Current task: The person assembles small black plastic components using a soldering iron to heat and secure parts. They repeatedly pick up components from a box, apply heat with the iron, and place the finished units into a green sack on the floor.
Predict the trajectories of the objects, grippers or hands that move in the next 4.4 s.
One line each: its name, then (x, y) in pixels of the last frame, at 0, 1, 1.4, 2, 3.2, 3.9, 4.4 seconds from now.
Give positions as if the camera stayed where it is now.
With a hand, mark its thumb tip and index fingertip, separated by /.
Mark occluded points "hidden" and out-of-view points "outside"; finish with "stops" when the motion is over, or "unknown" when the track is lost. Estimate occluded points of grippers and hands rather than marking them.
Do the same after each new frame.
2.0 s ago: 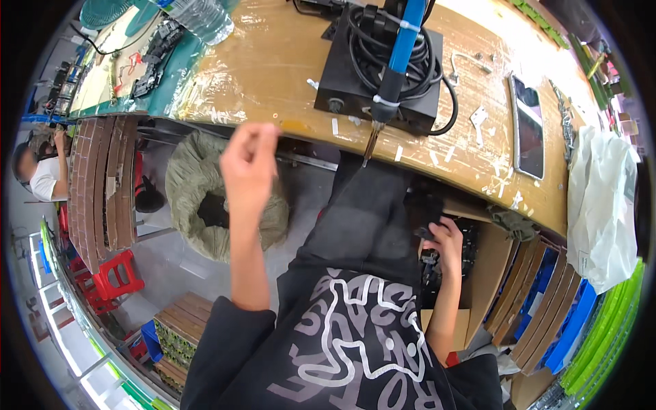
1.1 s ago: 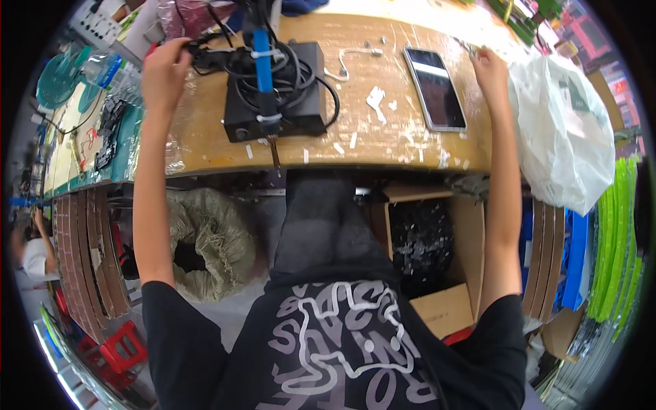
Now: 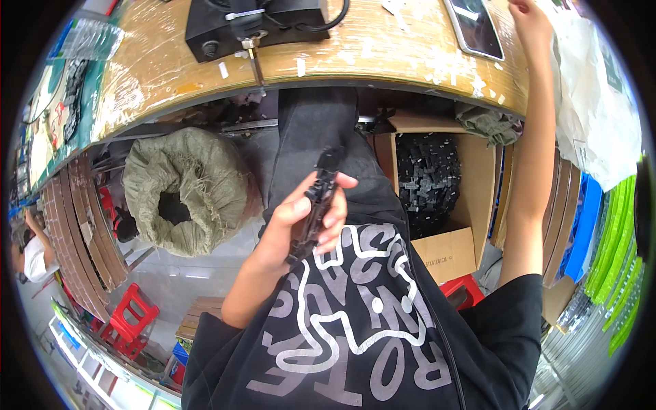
black plastic chassis plate: (316, 208) (341, 210) (344, 212) (342, 219) (299, 186) (271, 160) (271, 160)
left hand: (304, 198)/(351, 184) (345, 198)/(382, 201) (349, 201)/(382, 204) (353, 209)/(377, 214) (300, 155)/(305, 140) (272, 122)/(268, 110) (271, 122)/(268, 111)
right hand: (515, 6)/outside (381, 163)/(381, 133) (379, 166)/(380, 134) (384, 169)/(387, 152) (326, 147)/(321, 129) (307, 183)/(302, 155) (309, 184)/(304, 154)

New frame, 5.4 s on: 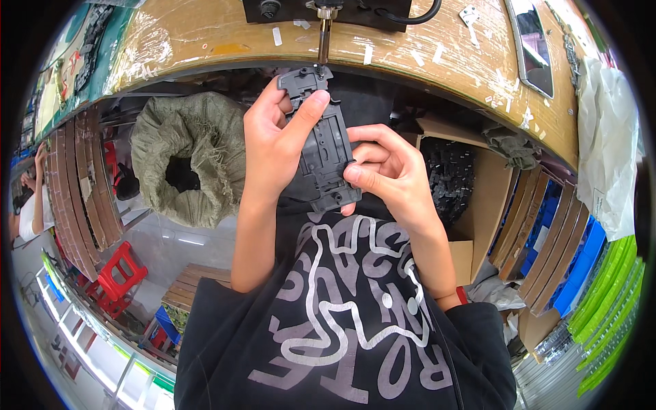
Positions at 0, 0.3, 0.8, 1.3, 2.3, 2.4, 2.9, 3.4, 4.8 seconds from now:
black plastic chassis plate: (321, 140) (323, 140) (323, 139) (347, 146) hidden hidden hidden hidden hidden
black plastic chassis plate: hidden hidden hidden hidden hidden hidden hidden outside (356, 190)
left hand: (321, 95)/(318, 83) (325, 93)/(320, 84) (327, 90)/(321, 83) (341, 119)/(334, 109) unknown
right hand: (348, 170)/(345, 138) (353, 168)/(347, 138) (355, 166)/(347, 135) (372, 171)/(370, 147) (557, 166)/(566, 168) (577, 123)/(583, 118) (552, 38)/(550, 34) (558, 98)/(563, 95) (445, 168)/(462, 156)

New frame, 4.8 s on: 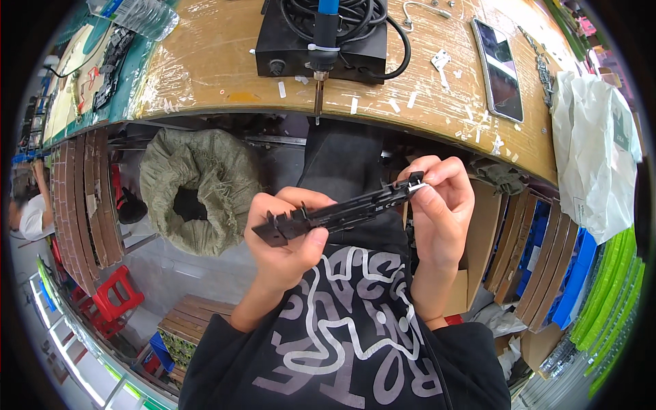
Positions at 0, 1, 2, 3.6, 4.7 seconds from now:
black plastic chassis plate: (343, 213) (352, 217) (320, 236) (321, 182) (320, 179)
small silver metal contact strip: (417, 188) (418, 188) (370, 196) hidden hidden
left hand: (323, 231)/(289, 215) (337, 236)/(308, 224) (338, 200)/(358, 203) (315, 143)/(316, 140) (314, 136)/(315, 132)
right hand: (416, 195)/(430, 184) (416, 191)/(432, 184) (371, 199)/(377, 171) (339, 204)/(338, 186) (341, 197)/(337, 180)

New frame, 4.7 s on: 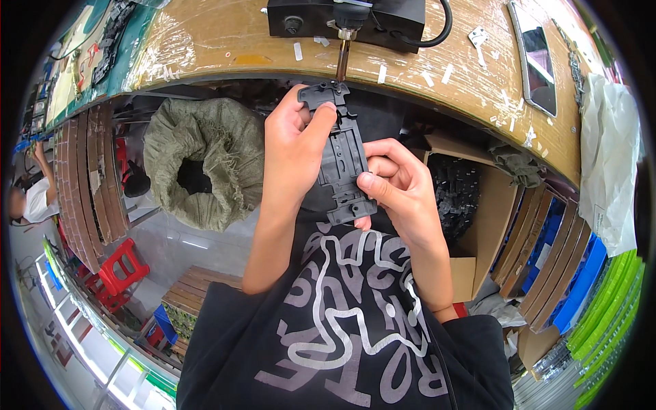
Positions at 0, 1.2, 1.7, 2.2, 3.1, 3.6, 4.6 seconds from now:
black plastic chassis plate: (338, 155) (406, 151) hidden hidden hidden hidden hidden
left hand: (333, 105)/(334, 102) (293, 123)/(292, 122) (205, 174)/(201, 170) (215, 180)/(200, 163) (215, 168)/(195, 157) (210, 165)/(198, 157) (218, 155)/(208, 146)
right hand: (361, 177)/(357, 157) (416, 160)/(423, 151) (474, 199)/(479, 202) (505, 191)/(510, 191) (572, 67)/(576, 59) (570, 64)/(568, 58) (576, 68)/(575, 62)

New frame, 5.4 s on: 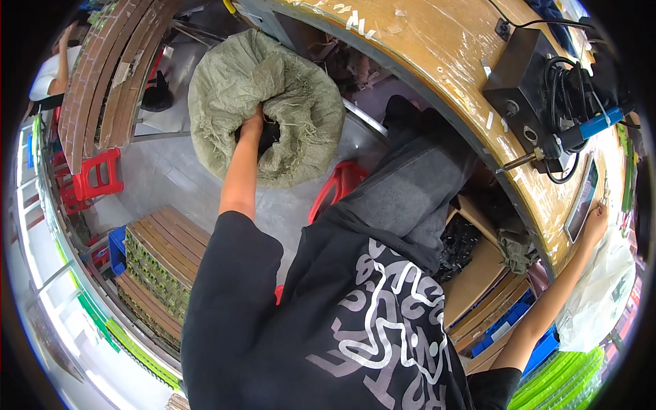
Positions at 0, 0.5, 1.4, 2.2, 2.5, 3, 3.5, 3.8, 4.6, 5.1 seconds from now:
bunch of black plastic chassis plates: hidden hidden (251, 112) (241, 112) (227, 119) (190, 215) (222, 214) (223, 98) outside (463, 10)
left hand: (261, 104)/(255, 99) (253, 98)/(250, 92) (244, 122)/(252, 100) (231, 113)/(228, 94) (218, 128)/(219, 115) (192, 218)/(186, 219) (212, 211)/(216, 207) (183, 102)/(203, 82) outside (247, 107)/(256, 104)
right hand: (598, 208)/(600, 202) (598, 207)/(600, 201) (596, 199)/(598, 194) (595, 194)/(597, 188) (595, 195)/(598, 189) (595, 193)/(598, 185) (594, 191)/(596, 184) (594, 195)/(595, 189) stops

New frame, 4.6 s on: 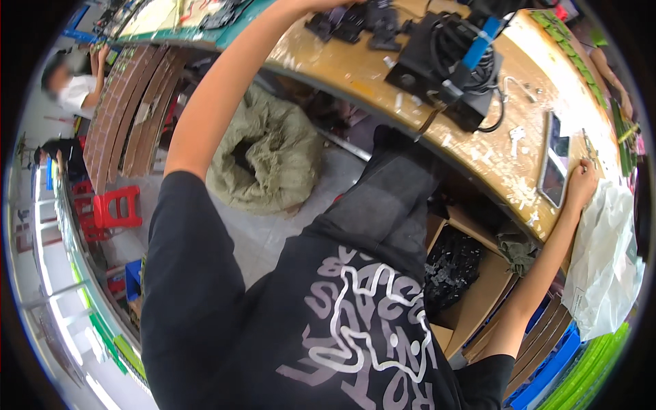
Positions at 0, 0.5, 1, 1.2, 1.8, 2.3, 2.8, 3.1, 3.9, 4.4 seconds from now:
left hand: (370, 0)/(350, 4) (245, 135)/(252, 133) (258, 168)/(252, 140) (257, 174)/(252, 140) (258, 176)/(255, 146) (258, 174)/(260, 145) (268, 171)/(268, 146) (270, 172)/(269, 144) (275, 176)/(278, 152) (273, 166)/(279, 142)

